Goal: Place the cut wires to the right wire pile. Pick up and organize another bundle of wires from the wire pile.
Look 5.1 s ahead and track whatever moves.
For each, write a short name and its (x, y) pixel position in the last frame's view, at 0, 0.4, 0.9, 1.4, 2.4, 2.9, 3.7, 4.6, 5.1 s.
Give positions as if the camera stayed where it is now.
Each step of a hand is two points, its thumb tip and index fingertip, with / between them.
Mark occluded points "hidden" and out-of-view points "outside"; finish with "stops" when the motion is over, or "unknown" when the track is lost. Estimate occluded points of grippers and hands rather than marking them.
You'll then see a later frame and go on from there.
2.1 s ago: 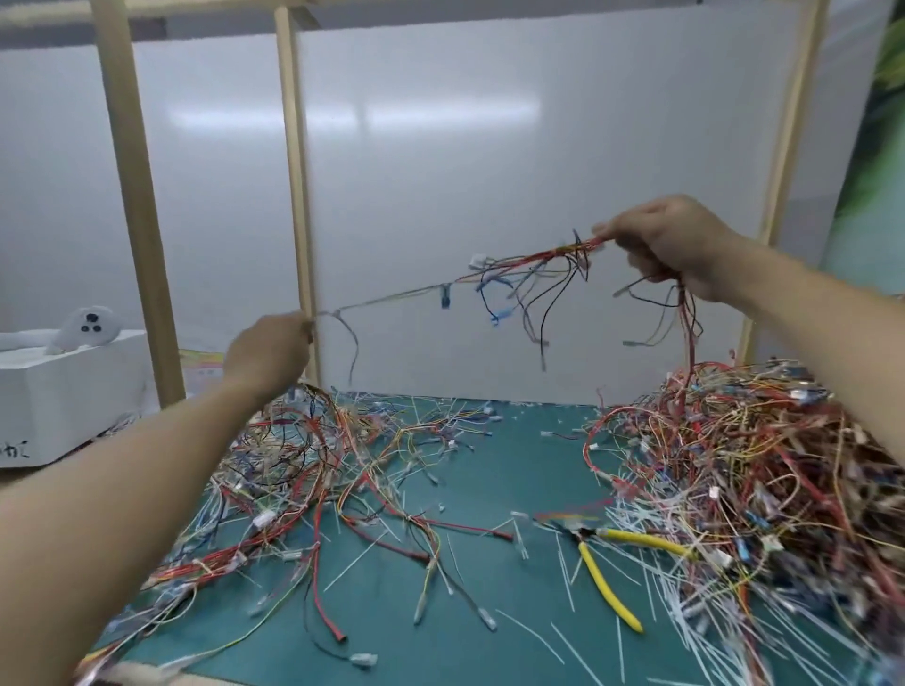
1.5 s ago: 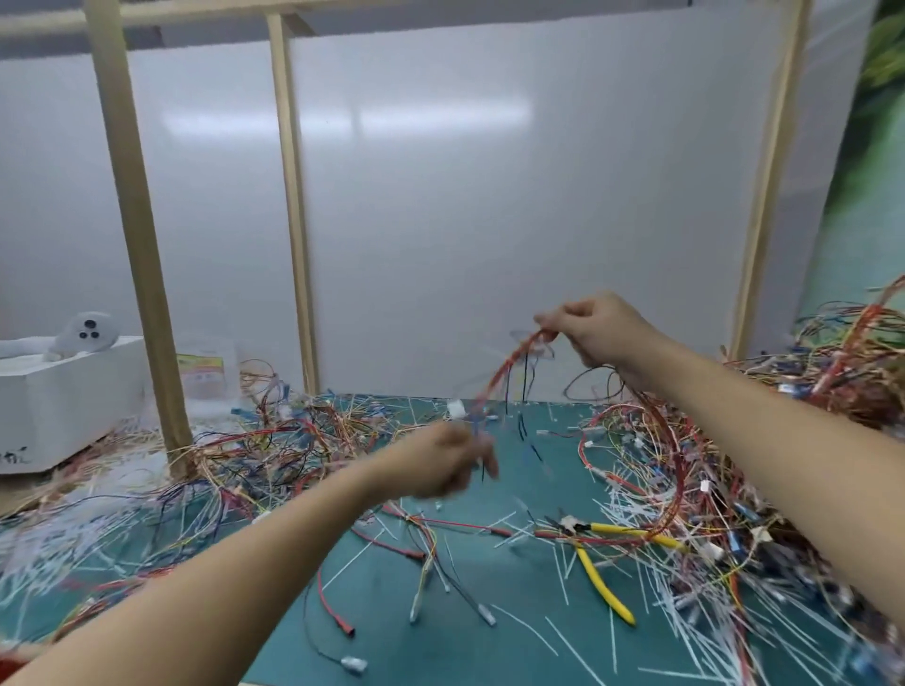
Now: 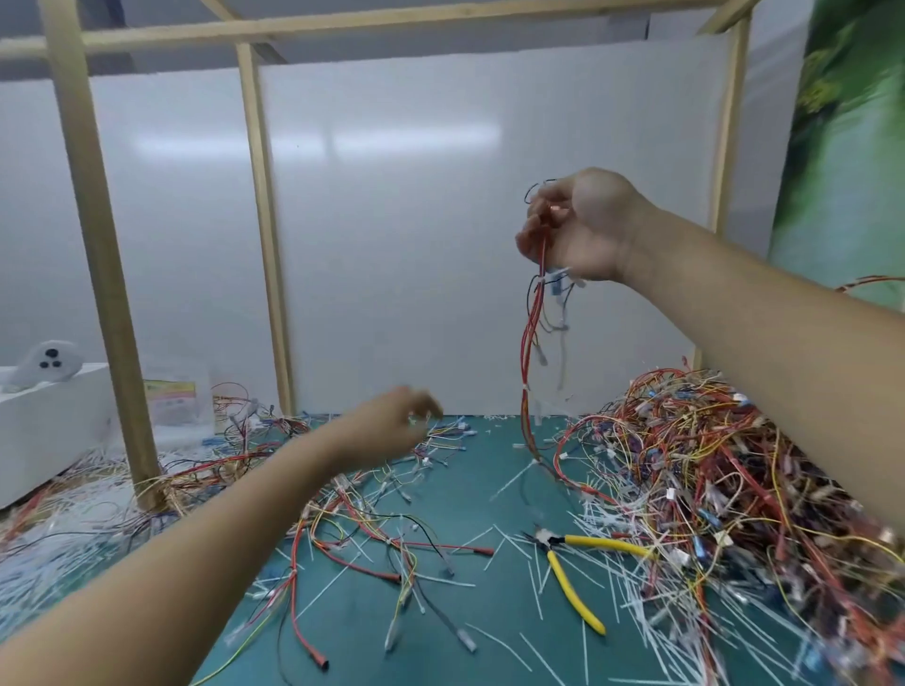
red and yellow wire bundle with zip ties: (534, 304) (505, 309) (465, 360) (493, 412) (531, 308) (498, 396) (523, 438) (538, 453) (533, 454)
left hand: (430, 428)/(444, 416) (323, 468)/(351, 463) (480, 445)/(495, 457) (489, 447)/(512, 448) (493, 451)/(503, 461) (487, 446)/(492, 489) (515, 480)/(498, 515) (502, 471)/(493, 516) (482, 450)/(483, 503)
right hand: (539, 207)/(541, 196) (517, 212)/(486, 217) (519, 325)/(521, 337) (513, 452)/(500, 468) (533, 249)/(516, 243) (532, 385)/(519, 385) (513, 485)/(509, 492) (513, 495)/(510, 469) (504, 506)/(501, 474)

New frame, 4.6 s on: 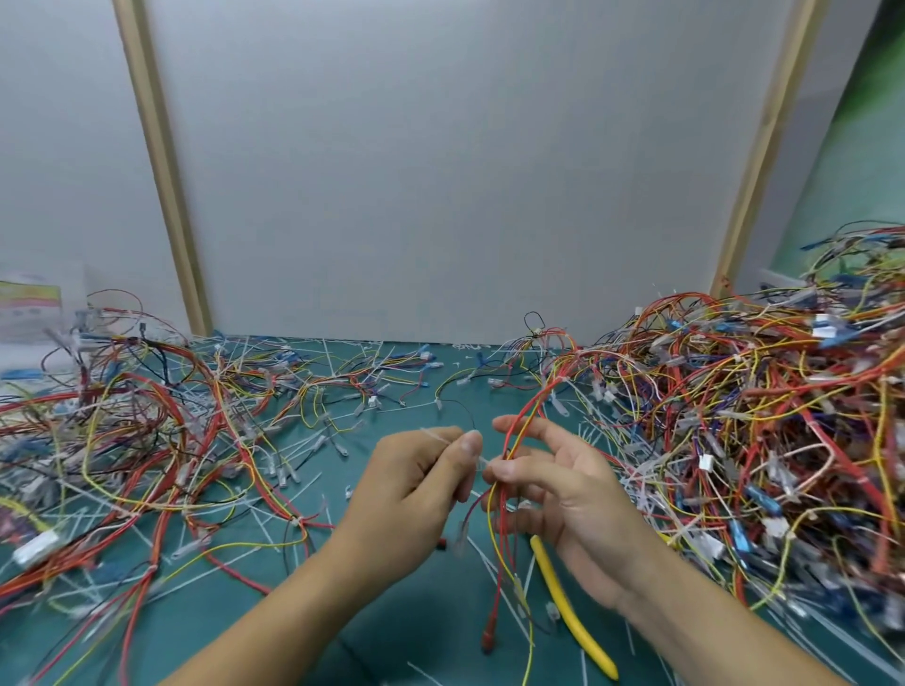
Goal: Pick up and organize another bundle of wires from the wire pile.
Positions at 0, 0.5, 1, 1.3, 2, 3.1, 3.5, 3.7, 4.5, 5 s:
red and yellow wire bundle with zip ties: (532, 407) (522, 406) (440, 427) (473, 460) (456, 495) (435, 488) (471, 521) (453, 519) (444, 530) (451, 533)
left hand: (474, 434)/(457, 505) (444, 403)/(442, 482) (468, 427)/(477, 438) (499, 464)/(493, 489) (484, 472)/(475, 490) (475, 434)/(478, 455) (504, 457)/(471, 502) (448, 409)/(441, 434) (483, 475)/(473, 450) (478, 471)/(465, 442)
right hand: (490, 471)/(486, 427) (474, 482)/(471, 433) (445, 479)/(452, 516) (508, 427)/(508, 495) (489, 455)/(518, 524) (478, 452)/(496, 544) (515, 438)/(512, 462) (508, 441)/(495, 465) (485, 483)/(490, 528) (500, 474)/(536, 508)

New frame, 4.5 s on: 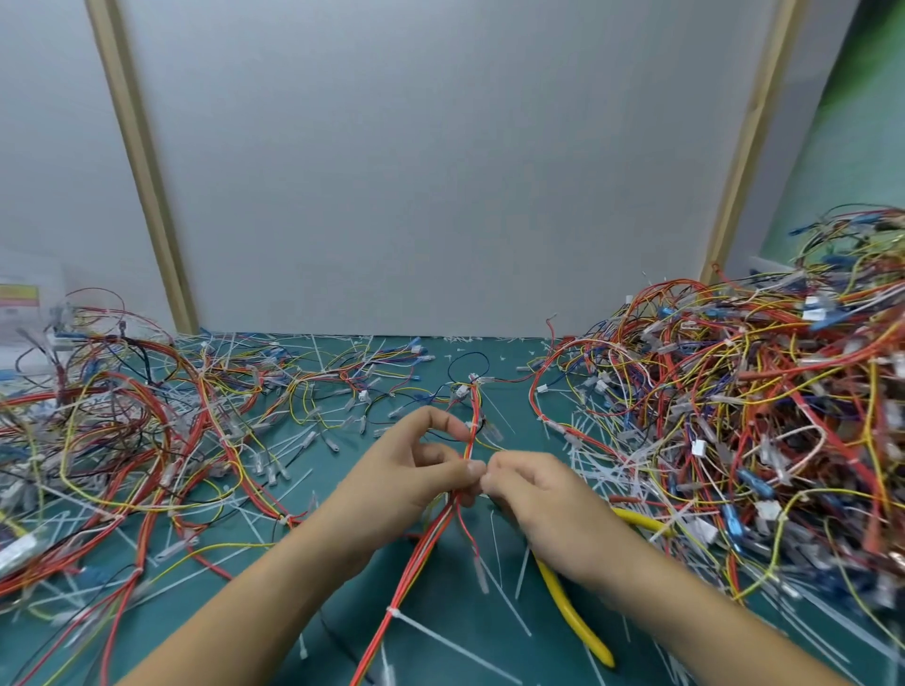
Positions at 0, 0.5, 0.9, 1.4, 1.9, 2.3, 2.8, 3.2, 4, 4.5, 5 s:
red and yellow wire bundle with zip ties: (440, 523) (447, 526) (442, 536) (469, 518) (478, 524) (441, 532) (478, 538) (498, 551) (492, 522) (495, 531) (525, 495)
left hand: (479, 466)/(468, 441) (473, 462)/(459, 434) (483, 445)/(485, 477) (499, 468)/(517, 444) (432, 389)/(438, 406) (472, 443)/(473, 426) (477, 463)/(506, 415) (494, 467)/(523, 411) (467, 411)/(479, 455) (480, 426)/(466, 413) (443, 398)/(430, 394)
right hand: (480, 474)/(486, 520) (496, 465)/(532, 498) (467, 522)/(503, 543) (541, 403)/(534, 398) (493, 434)/(487, 459) (478, 462)/(498, 481) (499, 449)/(532, 479) (496, 459)/(535, 482) (523, 453)/(552, 488) (516, 435)/(520, 478) (548, 394)/(527, 404)

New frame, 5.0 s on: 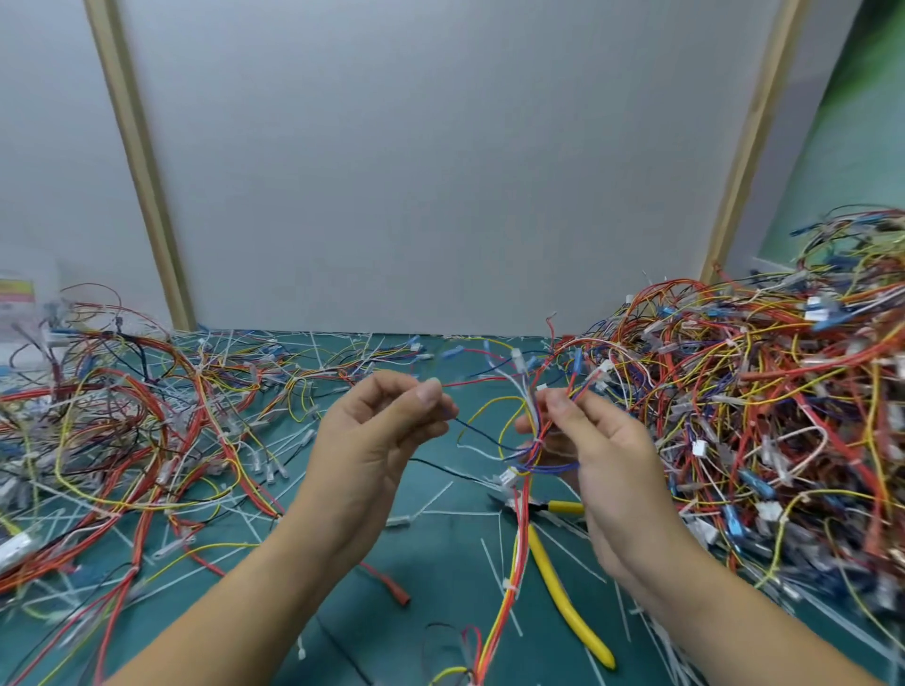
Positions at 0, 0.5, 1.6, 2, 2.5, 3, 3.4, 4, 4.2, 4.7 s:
red and yellow wire bundle with zip ties: (525, 495) (551, 498) (572, 503) (543, 499) (540, 503) (540, 508) (534, 508) stops
left hand: (442, 397)/(429, 393) (373, 387)/(384, 390) (506, 456)/(517, 433) (510, 475)/(500, 466) (515, 498)/(515, 495) (518, 499)/(531, 486) (471, 531)/(501, 513) (519, 502)/(512, 498) (517, 505)/(514, 489) (512, 518)/(494, 525)
right hand: (548, 394)/(526, 404) (570, 383)/(550, 389) (591, 381)/(571, 389) (569, 401)/(554, 417) (562, 404)/(545, 419) (563, 406)/(545, 418) (568, 411)/(546, 419) (560, 414)/(543, 422) (558, 414)/(541, 422) (550, 417)/(533, 423)

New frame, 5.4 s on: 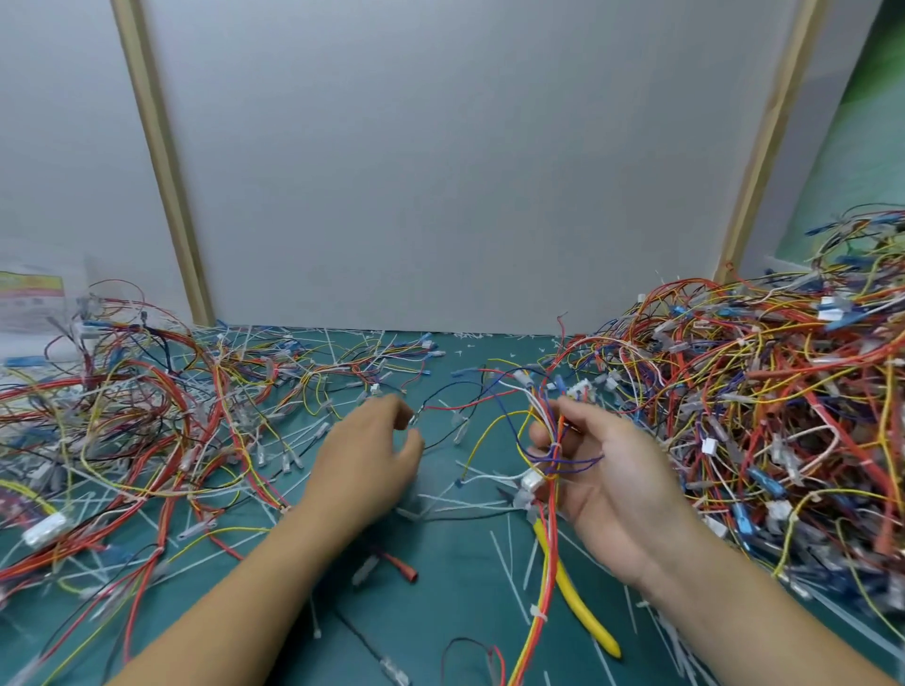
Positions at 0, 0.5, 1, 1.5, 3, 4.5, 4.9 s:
red and yellow wire bundle with zip ties: (552, 509) (561, 522) (581, 571) (590, 576) (586, 581) (547, 525) (486, 492)
left hand: (418, 425)/(412, 413) (419, 409)/(430, 411) (478, 445)/(487, 420) (483, 444)/(488, 434) (500, 453)/(488, 466) (569, 576)/(522, 577) (442, 394)/(457, 390)
right hand: (547, 401)/(530, 409) (549, 417)/(542, 422) (513, 438)/(488, 400) (517, 436)/(510, 437) (504, 444)/(507, 448) (584, 363)/(571, 364) (480, 470)/(466, 522)

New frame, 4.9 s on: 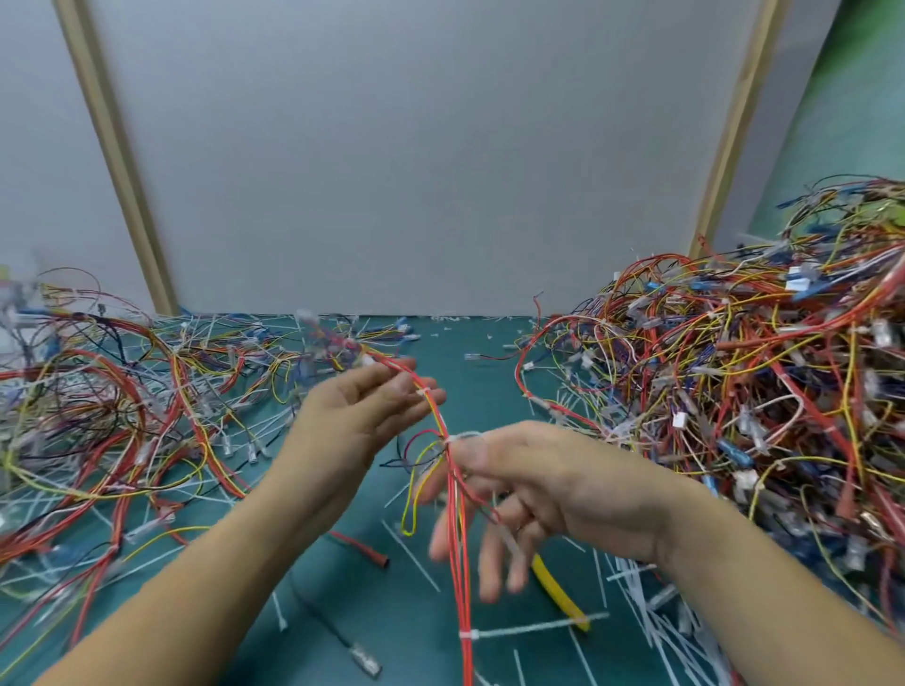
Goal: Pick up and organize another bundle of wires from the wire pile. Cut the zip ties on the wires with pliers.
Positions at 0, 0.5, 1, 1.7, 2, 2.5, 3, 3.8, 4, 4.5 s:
red and yellow wire bundle with zip ties: (452, 474) (453, 405) (449, 317) (457, 354) (448, 350) (467, 366) (428, 340) (404, 313) (408, 315) (412, 316)
yellow-handled cutting pliers: (549, 573) (549, 573) (549, 573) (549, 573) (549, 573) (549, 573) (540, 527) (488, 465) stops
left hand: (408, 376)/(425, 371) (490, 420)/(496, 455) (429, 330)/(460, 362) (452, 404)/(457, 414) (440, 411)/(435, 411) (456, 438)/(454, 429) (424, 410)/(415, 393) (405, 383)/(400, 360) (404, 386)/(402, 362) (408, 388)/(407, 364)
right hand: (442, 451)/(430, 505) (560, 325)/(514, 341) (449, 434)/(425, 435) (457, 413)/(424, 461) (475, 409)/(463, 427) (463, 432)/(481, 458) (495, 555)/(564, 503) (473, 455)/(453, 430) (474, 454)/(453, 424) (479, 453)/(458, 424)

